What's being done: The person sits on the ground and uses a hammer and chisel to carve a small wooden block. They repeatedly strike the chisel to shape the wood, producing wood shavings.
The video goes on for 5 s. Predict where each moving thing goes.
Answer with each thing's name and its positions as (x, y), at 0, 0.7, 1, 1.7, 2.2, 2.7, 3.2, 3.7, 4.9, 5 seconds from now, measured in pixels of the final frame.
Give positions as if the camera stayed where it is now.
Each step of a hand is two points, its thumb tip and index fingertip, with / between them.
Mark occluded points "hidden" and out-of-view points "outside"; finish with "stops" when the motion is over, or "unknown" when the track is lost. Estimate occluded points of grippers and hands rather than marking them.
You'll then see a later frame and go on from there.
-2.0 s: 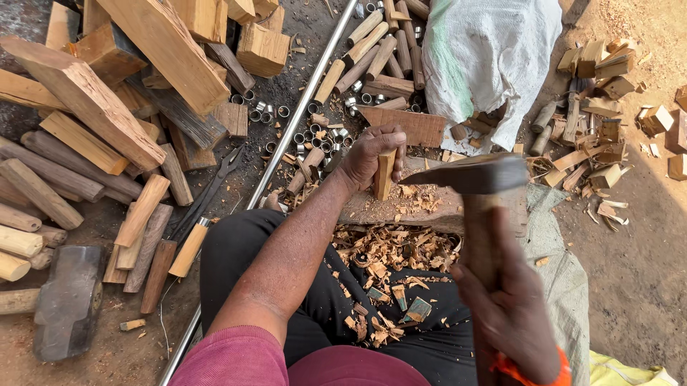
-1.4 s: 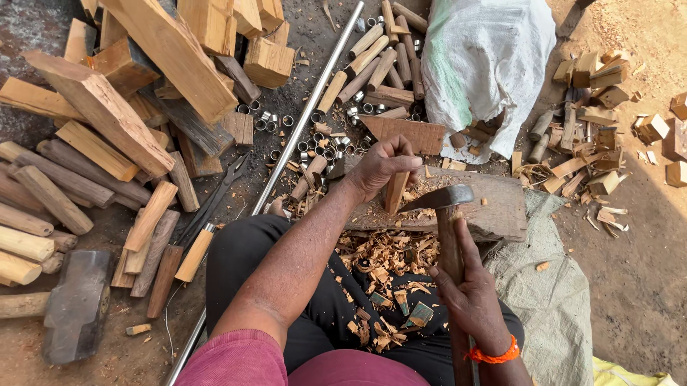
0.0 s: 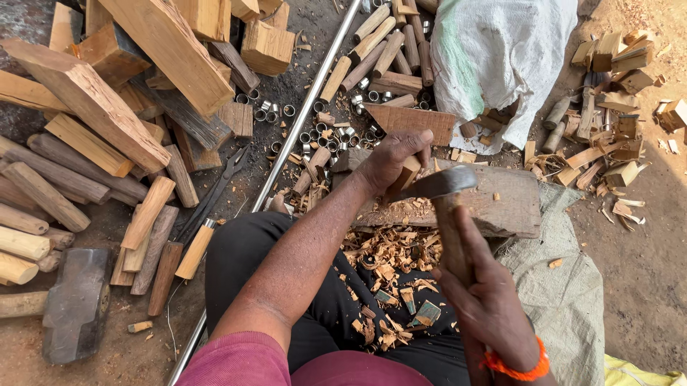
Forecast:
adze with dark steel head and wooden handle: (449, 214) (500, 236) (453, 219) (510, 236) (482, 239) (472, 230) (461, 229) (454, 229) (544, 228) (520, 218)
small carved wooden block: (404, 177) (400, 180) (402, 177) (400, 181) (396, 190) (394, 183) (408, 177) (401, 175) (402, 184) (403, 184)
left hand: (429, 133)/(423, 161) (427, 133)/(421, 159) (426, 130)/(420, 157) (429, 149)/(415, 152) (432, 153)/(419, 157) (419, 140)/(412, 159) (420, 140)/(430, 143) (434, 159)/(422, 143) (430, 146)/(426, 166) (430, 146)/(427, 166)
right hand: (440, 272)/(472, 205) (461, 292)/(507, 229) (438, 273)/(470, 211) (465, 292)/(515, 228) (446, 283)/(487, 219) (445, 280)/(486, 213) (440, 273)/(474, 223) (438, 273)/(469, 225) (492, 278)/(567, 209) (475, 271)/(539, 200)

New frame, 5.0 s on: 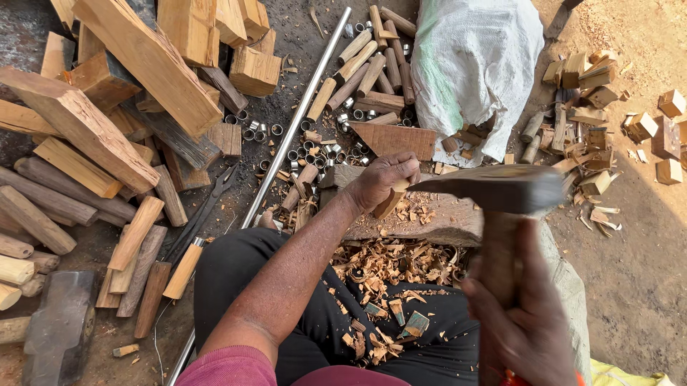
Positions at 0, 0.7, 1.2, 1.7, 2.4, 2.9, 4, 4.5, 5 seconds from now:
adze with dark steel head and wooden handle: (501, 231) (495, 220) (514, 232) (484, 240) (423, 235) (434, 230) (463, 208) (430, 226) (445, 223)
left hand: (415, 162)/(413, 182) (416, 161)/(413, 180) (413, 159)/(410, 177) (412, 155)/(407, 173) (409, 149)/(405, 166) (406, 148)/(405, 162) (417, 169)/(411, 173) stops
right hand: (462, 284)/(518, 213) (461, 282)/(515, 211) (471, 285)/(529, 217) (452, 293)/(494, 227) (418, 280)/(442, 218) (420, 277)/(444, 221) (447, 265)/(487, 199) (426, 278)/(448, 214) (434, 269)/(463, 200)

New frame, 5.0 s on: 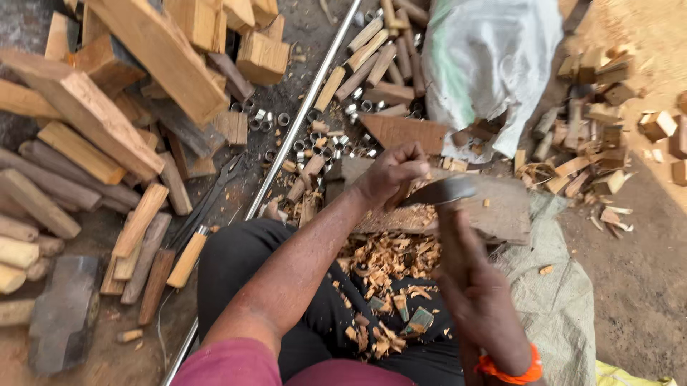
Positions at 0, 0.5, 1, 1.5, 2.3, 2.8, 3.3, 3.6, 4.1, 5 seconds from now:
adze with dark steel head and wooden handle: (451, 220) (473, 208) (464, 219) (434, 229) (565, 243) (574, 242) (521, 228) (450, 217) (462, 219) (444, 221)
left hand: (421, 166)/(414, 169) (416, 159)/(408, 162) (414, 157)/(405, 159) (404, 135)/(410, 161) (419, 155)/(413, 177) (423, 153)/(417, 177) (422, 150)/(416, 174) (415, 146)/(412, 170) (410, 138)/(408, 164) (416, 143)/(408, 170)
right hand: (439, 267)/(469, 196) (455, 267)/(491, 204) (447, 278)/(476, 215) (426, 280)/(449, 225) (493, 281)/(583, 213) (500, 296)/(583, 229) (472, 285)/(523, 219) (438, 275)/(467, 208) (446, 281)/(479, 216) (434, 285)/(460, 222)

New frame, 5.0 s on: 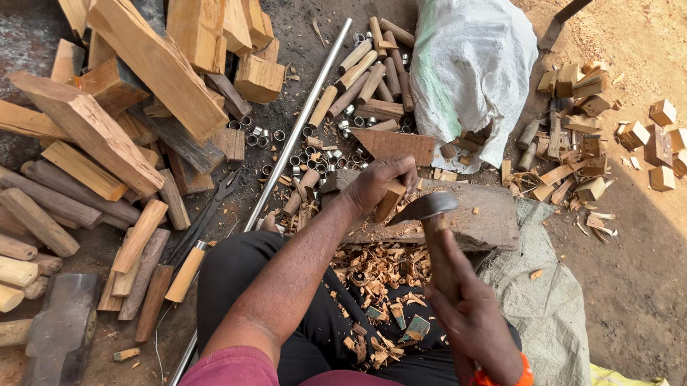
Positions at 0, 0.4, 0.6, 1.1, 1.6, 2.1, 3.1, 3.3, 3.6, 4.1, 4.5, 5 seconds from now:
adze with dark steel head and wooden handle: (438, 232) (445, 216) (487, 230) (525, 244) (527, 232) (496, 228) (436, 223) (455, 221) (428, 226) (432, 231) (457, 222) (435, 224)
right hand: (429, 294)/(453, 233) (440, 282)/(470, 214) (455, 292)/(503, 225) (476, 296)/(542, 233) (475, 287)/(538, 218) (455, 286)/(500, 221) (430, 283)/(453, 222) (440, 283)/(468, 221) (431, 283)/(452, 222) (427, 289)/(449, 232) (441, 284)/(477, 219) (433, 278)/(463, 215)

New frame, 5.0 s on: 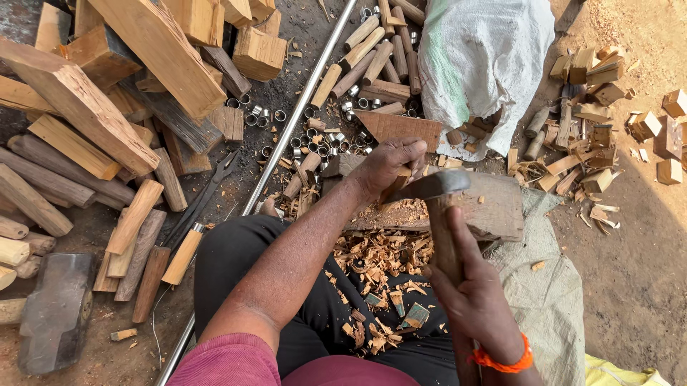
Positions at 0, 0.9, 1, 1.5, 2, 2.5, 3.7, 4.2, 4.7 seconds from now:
adze with dark steel head and wooden handle: (440, 214) (434, 218) (430, 220) (442, 224) (464, 212) (429, 213) (452, 230) (437, 234) (445, 214)
left hand: (425, 145)/(412, 169) (423, 139)/(410, 161) (421, 139)/(410, 160) (404, 124)/(410, 161) (414, 134)/(407, 168) (414, 129)/(408, 165) (408, 124)/(403, 156) (395, 116)/(405, 158) (413, 130)/(409, 165)
right hand: (436, 269)/(470, 206) (420, 275)/(447, 215) (419, 276)/(446, 216) (423, 274)/(452, 220) (442, 274)/(484, 206) (431, 273)/(462, 210) (430, 281)/(462, 219) (424, 280)/(451, 227) (433, 274)/(465, 211)

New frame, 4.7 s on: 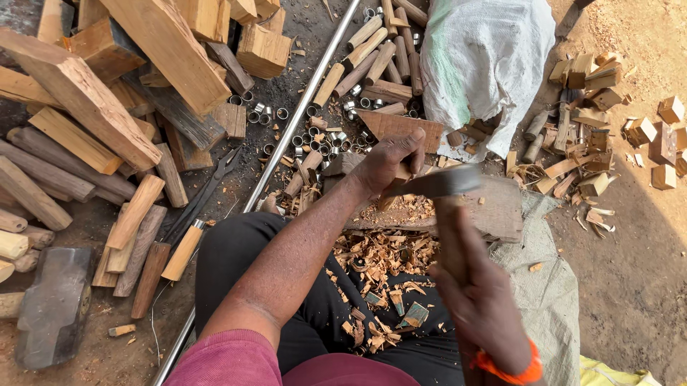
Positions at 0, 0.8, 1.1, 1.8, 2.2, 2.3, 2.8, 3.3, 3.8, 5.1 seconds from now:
adze with dark steel head and wooden handle: (449, 214) (486, 225) (441, 225) (491, 217) (478, 210) (511, 224) (484, 231) (460, 227) (428, 222) (453, 244)
left hand: (417, 130)/(412, 165) (410, 121)/(406, 158) (411, 120)/(408, 155) (424, 153)/(419, 159) (429, 152)/(421, 159) (429, 153)/(420, 159) (428, 151)/(418, 157) (424, 143)/(417, 151) (422, 140)/(416, 147) (397, 180)/(384, 182)
right hand: (436, 273)/(470, 211) (450, 278)/(493, 214) (428, 281)/(455, 221) (456, 279)/(506, 215) (454, 277)/(504, 213) (466, 283)/(526, 217) (450, 284)/(494, 220) (434, 278)/(468, 216) (417, 277)/(445, 215) (438, 290)/(465, 243)

